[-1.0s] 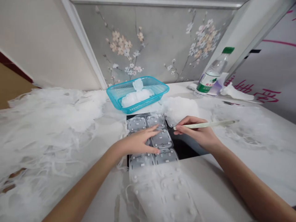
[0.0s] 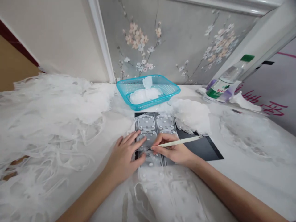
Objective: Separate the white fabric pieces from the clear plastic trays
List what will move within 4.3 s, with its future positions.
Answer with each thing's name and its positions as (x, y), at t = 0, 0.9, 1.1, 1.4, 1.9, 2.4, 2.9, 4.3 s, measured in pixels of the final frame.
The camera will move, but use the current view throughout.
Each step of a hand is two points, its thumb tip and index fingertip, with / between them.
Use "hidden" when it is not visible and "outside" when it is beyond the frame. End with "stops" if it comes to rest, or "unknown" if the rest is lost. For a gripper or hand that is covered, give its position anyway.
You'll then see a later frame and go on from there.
white craft knife: (176, 142) (187, 153) (191, 150) (186, 150) (184, 156) (188, 133) (189, 132) (164, 132)
translucent white molded sheet of tray pieces: (162, 160) (162, 162) (163, 162) (163, 161) (165, 161) (165, 159) (164, 158) (163, 150)
left hand: (144, 153)/(147, 138) (144, 153)/(146, 138) (144, 152)/(147, 138) (144, 152)/(147, 138) (147, 151)/(149, 136) (142, 151)/(140, 144) (135, 145)/(138, 145) (149, 158)/(150, 141)
right hand: (153, 148)/(157, 150) (162, 153)/(164, 159) (164, 151)/(166, 157) (159, 153)/(161, 155) (161, 144)/(157, 145) (170, 131)/(173, 135) (171, 129)/(175, 133) (161, 121)/(161, 123)

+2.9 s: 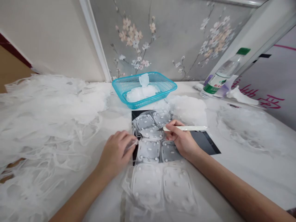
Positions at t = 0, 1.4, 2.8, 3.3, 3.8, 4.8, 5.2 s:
white craft knife: (184, 128) (161, 130) (178, 157) (185, 146) (179, 144) (185, 136) (169, 125)
translucent white molded sheet of tray pieces: (160, 155) (160, 148) (158, 143) (158, 144) stops
left hand: (132, 143)/(135, 144) (145, 155)/(147, 139) (147, 162)/(145, 135) (147, 161)/(146, 135) (147, 162)/(145, 135) (147, 162)/(147, 137) (149, 166)/(149, 143)
right hand: (167, 126)/(171, 130) (158, 119)/(158, 121) (153, 160)/(152, 164) (160, 157)/(161, 159) (154, 156)/(155, 159) (161, 146)/(164, 149) (149, 132)/(151, 133)

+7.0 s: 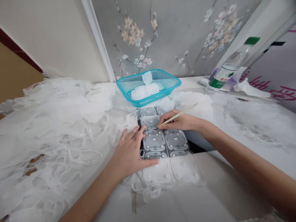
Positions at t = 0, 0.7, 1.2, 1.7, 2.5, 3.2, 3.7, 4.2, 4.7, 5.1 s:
white craft knife: (176, 117) (175, 117) (207, 131) (205, 135) (214, 142) (218, 135) (217, 137) (221, 130) (192, 161) (179, 141)
translucent white molded sheet of tray pieces: (165, 141) (164, 140) (164, 139) (164, 138) (165, 134) (165, 134) (164, 134) (164, 133) (163, 138) (161, 129)
left hand: (159, 162)/(145, 127) (157, 162)/(154, 138) (155, 157)/(148, 131) (156, 157)/(156, 133) (172, 184)/(180, 156) (173, 184)/(181, 156) (173, 185)/(180, 156) (169, 177)/(177, 153) (150, 145)/(150, 134) (152, 147)/(152, 141)
right hand: (160, 129)/(161, 130) (158, 129)/(160, 131) (185, 140)/(185, 141) (184, 146)/(183, 148) (189, 147)/(193, 153) (193, 145)/(196, 150) (191, 146)/(195, 151) (194, 140)/(193, 142) (173, 150)/(166, 134) (164, 138)/(160, 119)

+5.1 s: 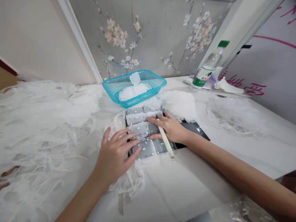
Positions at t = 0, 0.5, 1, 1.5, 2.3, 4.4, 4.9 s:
white craft knife: (166, 139) (179, 130) (168, 146) (169, 149) (174, 150) (179, 121) (181, 120)
translucent white molded sheet of tray pieces: (148, 129) (148, 128) (147, 126) (147, 126) (148, 126) (150, 125) (155, 126)
left hand: (138, 148)/(140, 142) (138, 152)/(137, 132) (138, 155)/(137, 133) unknown
right hand: (151, 138)/(147, 120) (159, 119)/(153, 109) (145, 156)/(145, 155) (146, 155)/(145, 157) (153, 156)/(156, 163) (161, 121)/(163, 127) (163, 121)/(165, 125)

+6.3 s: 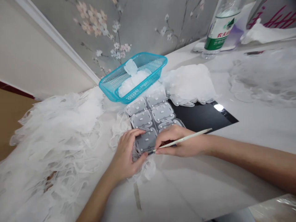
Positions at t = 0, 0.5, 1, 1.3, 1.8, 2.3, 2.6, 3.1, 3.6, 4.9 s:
white craft knife: (183, 139) (186, 149) (185, 137) (207, 119) (211, 117) (222, 115) (216, 135) (217, 132) (216, 141) (228, 133)
left hand: (144, 151)/(145, 134) (144, 151)/(145, 135) (144, 151)/(145, 138) (147, 155)/(158, 149) (163, 162)/(174, 151) (164, 163)/(174, 148) (165, 163)/(174, 149) (165, 164)/(176, 151) (165, 163)/(177, 150) (168, 162)/(176, 148)
right hand: (157, 153)/(158, 153) (158, 153)/(161, 156) (163, 150)/(164, 151) (173, 135)/(175, 136) (183, 133)/(187, 133) (183, 124)/(187, 127) (182, 140)/(185, 142) (184, 142)/(187, 145) (183, 146)/(184, 151) (192, 144)/(196, 151)

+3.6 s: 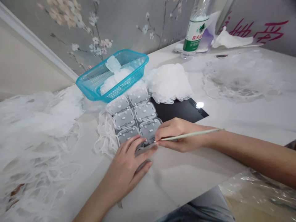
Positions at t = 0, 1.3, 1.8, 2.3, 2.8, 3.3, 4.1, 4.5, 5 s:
white craft knife: (187, 136) (196, 128) (201, 123) (197, 120) (192, 120) (184, 113) (182, 123) (183, 129) (185, 124)
left hand: (146, 161)/(157, 148) (149, 160)/(156, 145) (151, 158)/(156, 146) (151, 159)/(156, 147) (151, 159)/(157, 147) (153, 159)/(159, 142) (154, 157)/(160, 139) stops
right hand: (160, 143)/(162, 147) (167, 141)/(171, 146) (172, 138)/(176, 144) (171, 138)/(173, 141) (170, 139)/(168, 142) (165, 136)/(163, 135) (156, 140)/(158, 141) (155, 139)/(158, 144) (158, 137)/(163, 143)

